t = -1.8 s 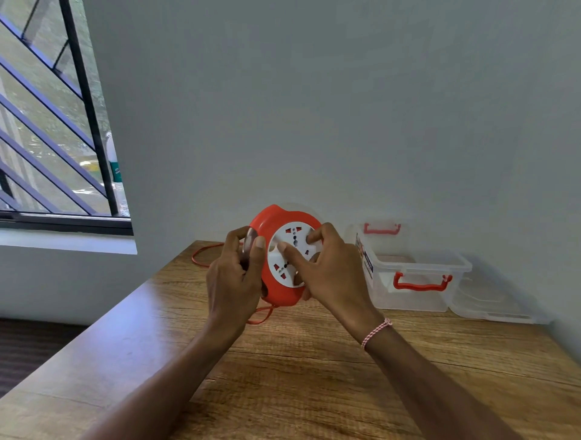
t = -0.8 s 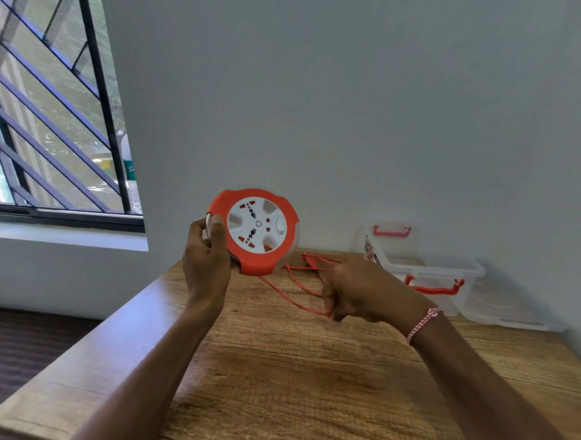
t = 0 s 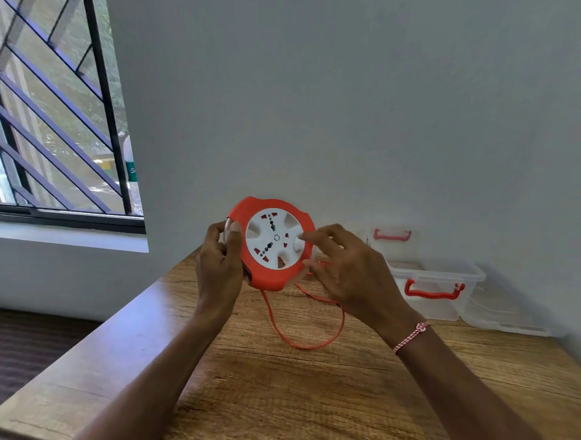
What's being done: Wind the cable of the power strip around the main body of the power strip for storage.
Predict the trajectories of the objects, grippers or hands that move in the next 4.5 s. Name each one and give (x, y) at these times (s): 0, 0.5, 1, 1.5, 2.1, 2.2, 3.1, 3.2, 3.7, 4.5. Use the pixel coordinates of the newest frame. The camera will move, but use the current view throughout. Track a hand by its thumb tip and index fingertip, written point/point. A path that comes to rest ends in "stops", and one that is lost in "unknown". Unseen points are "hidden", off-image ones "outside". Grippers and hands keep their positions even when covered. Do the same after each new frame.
round red and white power strip: (271, 241) (294, 257) (295, 257) (292, 256) (301, 264) (301, 264) (301, 259) (303, 258) (288, 250) (293, 255)
left hand: (235, 226)/(236, 225) (267, 237)/(261, 225) (266, 235)/(262, 228) (261, 235)/(261, 229) (274, 241)/(271, 232) (274, 241)/(271, 233) (274, 241)/(270, 230) (276, 244)/(271, 232) (257, 232)/(255, 227) (260, 241)/(262, 244)
right hand: (306, 262)/(306, 238) (293, 280)/(293, 239) (300, 245)/(320, 246) (297, 277)/(290, 235) (288, 262)/(312, 240) (294, 251)/(318, 247) (291, 253)/(316, 237) (305, 239)/(317, 250) (293, 271)/(294, 230) (305, 250)/(307, 253)

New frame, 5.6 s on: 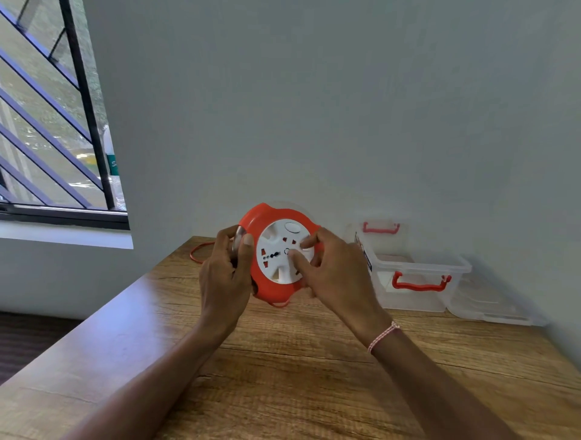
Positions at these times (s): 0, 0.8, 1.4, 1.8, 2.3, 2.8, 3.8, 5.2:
left hand: (248, 236)/(252, 235) (255, 239)/(250, 227) (249, 234)/(246, 220) (253, 239)/(246, 223) (246, 231)/(244, 222) (261, 241)/(256, 225) (258, 240)/(257, 228) (258, 238)/(256, 231)
right hand: (292, 249)/(305, 239) (290, 233)/(304, 240) (276, 269)/(285, 223) (289, 230)/(306, 236) (278, 266)/(284, 225) (286, 238)/(308, 238) (272, 269)/(295, 234) (275, 247)/(306, 225)

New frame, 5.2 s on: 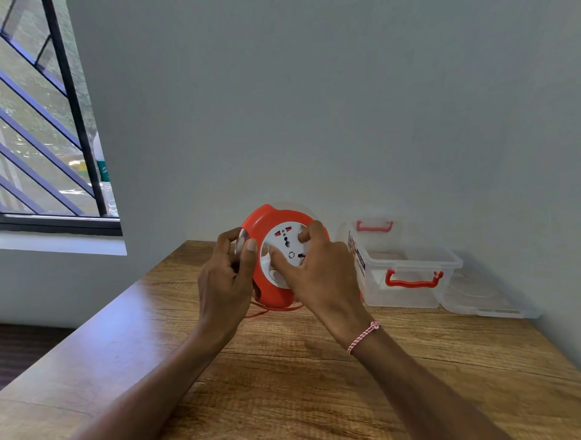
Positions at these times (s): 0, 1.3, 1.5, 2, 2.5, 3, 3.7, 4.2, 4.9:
round red and white power strip: (282, 255) (216, 225) (203, 221) (220, 227) (259, 242) (271, 247) (270, 251) (274, 256) (279, 255)
left hand: (249, 241)/(247, 234) (171, 221)/(176, 225) (158, 220)/(162, 224) (176, 224)/(181, 225) (221, 226)/(226, 223) (232, 231)/(234, 217) (236, 236)/(238, 224) (238, 235)/(241, 224) (243, 236)/(248, 228)
right hand: (266, 249)/(297, 226) (283, 354)/(291, 338) (296, 354)/(301, 334) (267, 342)/(283, 317) (281, 264)/(270, 230) (274, 272)/(274, 230) (280, 279)/(265, 232) (298, 288)/(272, 249) (260, 263)/(286, 238)

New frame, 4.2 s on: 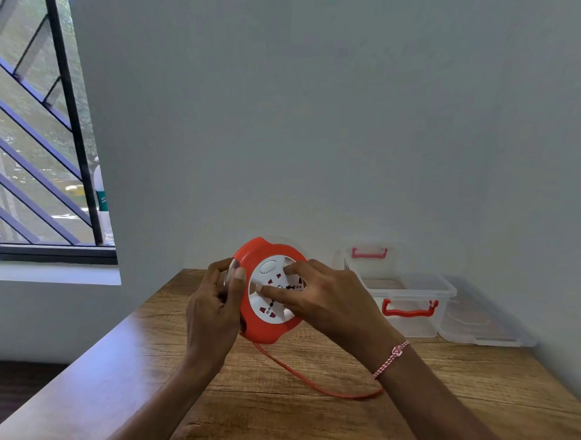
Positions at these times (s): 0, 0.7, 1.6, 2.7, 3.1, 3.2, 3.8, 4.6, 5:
round red and white power strip: (271, 289) (276, 288) (272, 287) (261, 278) (274, 287) (276, 289) (277, 289) (267, 279) (262, 273)
left hand: (236, 270)/(239, 258) (241, 270)/(246, 262) (239, 271)/(236, 262) (225, 265)/(229, 261) (241, 271)/(244, 263) (244, 273)/(249, 265) (245, 275)/(247, 267) (230, 268)/(234, 264) (217, 268)/(229, 269)
right hand: (295, 319)/(269, 281) (257, 296)/(282, 270) (268, 308)/(270, 260) (276, 302)/(276, 259) (266, 304)/(269, 256) (265, 305)/(272, 258) (266, 277)/(292, 266) (276, 274)/(286, 261) (312, 249)/(319, 257)

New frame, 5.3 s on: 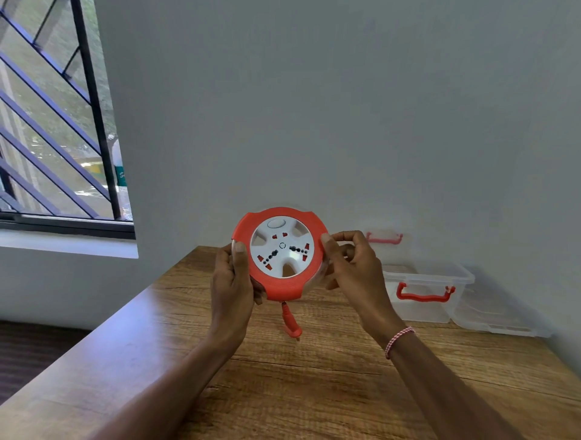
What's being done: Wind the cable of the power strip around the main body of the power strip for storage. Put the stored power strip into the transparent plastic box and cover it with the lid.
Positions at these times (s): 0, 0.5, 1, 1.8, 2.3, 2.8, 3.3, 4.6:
round red and white power strip: (281, 251) (281, 236) (333, 214) (413, 185) (365, 194) (336, 194) (315, 189) (303, 300)
clear plastic box with red handles: (417, 283) (417, 283) (417, 283) (390, 278) (321, 263) (313, 277) stops
left hand: (240, 247)/(250, 250) (255, 249)/(253, 241) (281, 216)/(308, 227) (346, 244)/(346, 249) (301, 285)/(299, 300) (229, 209)/(207, 249) (285, 182)/(292, 201) (278, 291)/(283, 292)
right hand: (324, 237)/(328, 237) (310, 246)/(311, 244) (356, 223)/(358, 222) (429, 206)/(432, 209) (381, 211)/(387, 220) (350, 205)/(360, 213) (336, 203)/(342, 211) (347, 308)/(346, 312)

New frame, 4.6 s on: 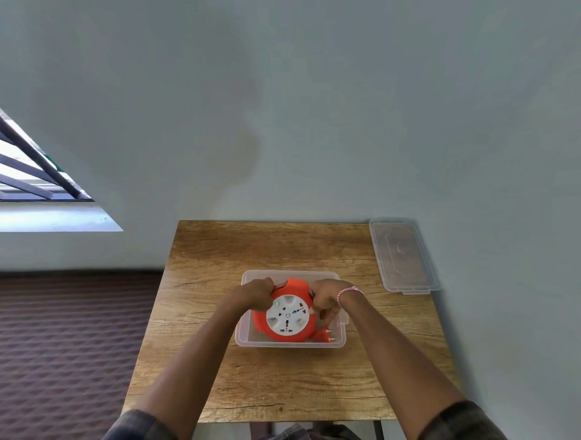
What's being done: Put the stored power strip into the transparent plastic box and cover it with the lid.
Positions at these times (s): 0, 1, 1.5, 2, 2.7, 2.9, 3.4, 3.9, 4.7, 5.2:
round red and white power strip: (286, 312) (286, 297) stops
clear plastic lid: (403, 257) (403, 257) (401, 257) (397, 239) (295, 285) (296, 294) (293, 292) stops
left hand: (267, 300)/(269, 291) (350, 264)/(356, 265) (384, 284)/(391, 284) (354, 213)/(365, 229) (243, 276)/(249, 275) (244, 288)/(250, 283) (241, 288)/(247, 290) (240, 293)/(246, 297) stops
right hand: (315, 312)/(314, 307) (414, 297)/(410, 297) (419, 288)/(421, 293) (424, 284)/(438, 288) (365, 298)/(359, 288) (351, 304)/(355, 292) (346, 297)/(346, 286) (344, 298)/(347, 288) (341, 301)/(339, 295) (342, 297)/(339, 296)

